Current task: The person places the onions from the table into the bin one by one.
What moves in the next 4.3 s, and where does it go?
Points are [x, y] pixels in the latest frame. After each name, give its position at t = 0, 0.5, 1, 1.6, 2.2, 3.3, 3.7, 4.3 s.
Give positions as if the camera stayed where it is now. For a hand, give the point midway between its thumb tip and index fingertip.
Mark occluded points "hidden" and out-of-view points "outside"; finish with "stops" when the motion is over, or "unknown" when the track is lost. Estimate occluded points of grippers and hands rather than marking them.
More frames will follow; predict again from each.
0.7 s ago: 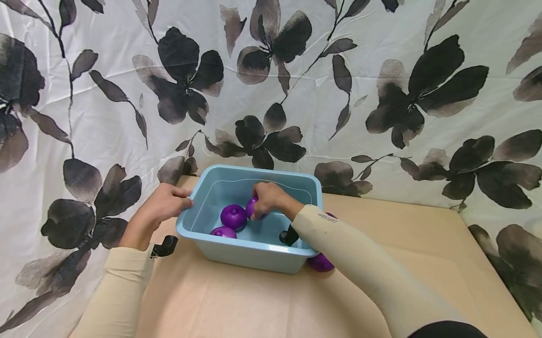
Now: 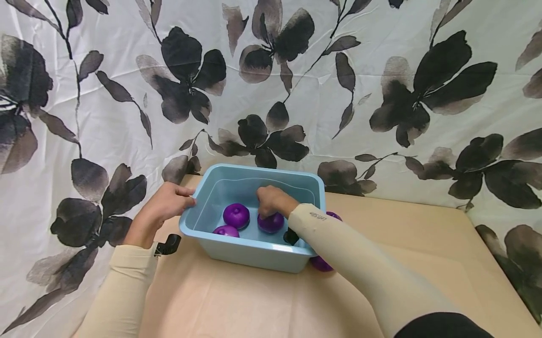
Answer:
purple onion: [322, 262] [322, 262] [322, 262] [322, 262] [325, 257] [343, 260] [351, 256] [334, 240]
right hand: [266, 210] [254, 201] [285, 203] [337, 228] [325, 255] [346, 260] [354, 256] [337, 241]

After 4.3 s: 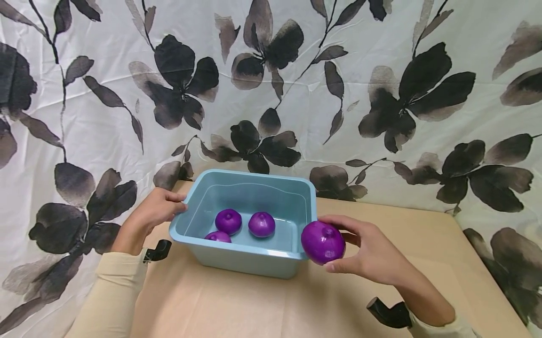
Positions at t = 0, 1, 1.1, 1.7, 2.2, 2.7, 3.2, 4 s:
purple onion: [323, 242] [280, 220] [275, 217] [255, 215] [246, 219] [242, 228] [242, 234] [237, 240]
right hand: [326, 243] [283, 221] [280, 218] [260, 216] [249, 221] [248, 230] [247, 234] [244, 239]

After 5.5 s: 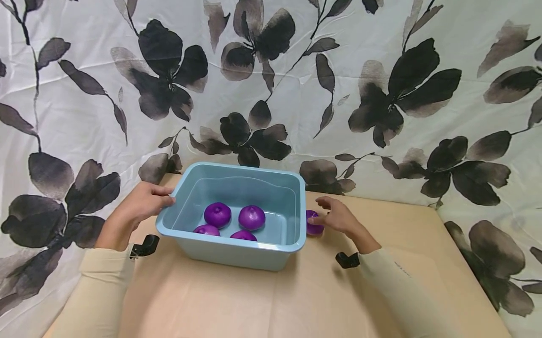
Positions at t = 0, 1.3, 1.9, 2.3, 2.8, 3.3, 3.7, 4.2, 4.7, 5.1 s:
purple onion: [313, 223] [318, 216] [320, 212] [322, 209] [318, 205] [303, 202] [288, 203] [277, 206] [274, 212] [272, 218]
right hand: [320, 210] [319, 216] [324, 212] [327, 209] [321, 206] [306, 204] [292, 205] [280, 209] [277, 214] [275, 223]

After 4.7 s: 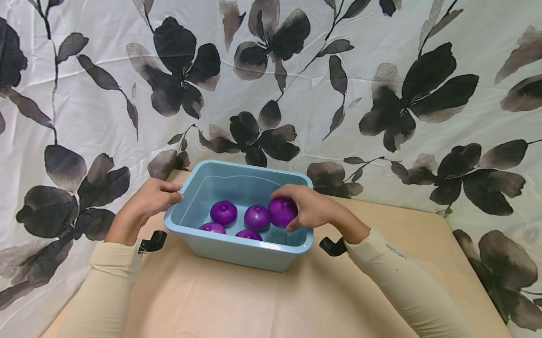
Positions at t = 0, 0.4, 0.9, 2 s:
purple onion: [283, 212] [281, 219] [277, 223] [277, 227]
right hand: [285, 215] [283, 223] [281, 227] [281, 229]

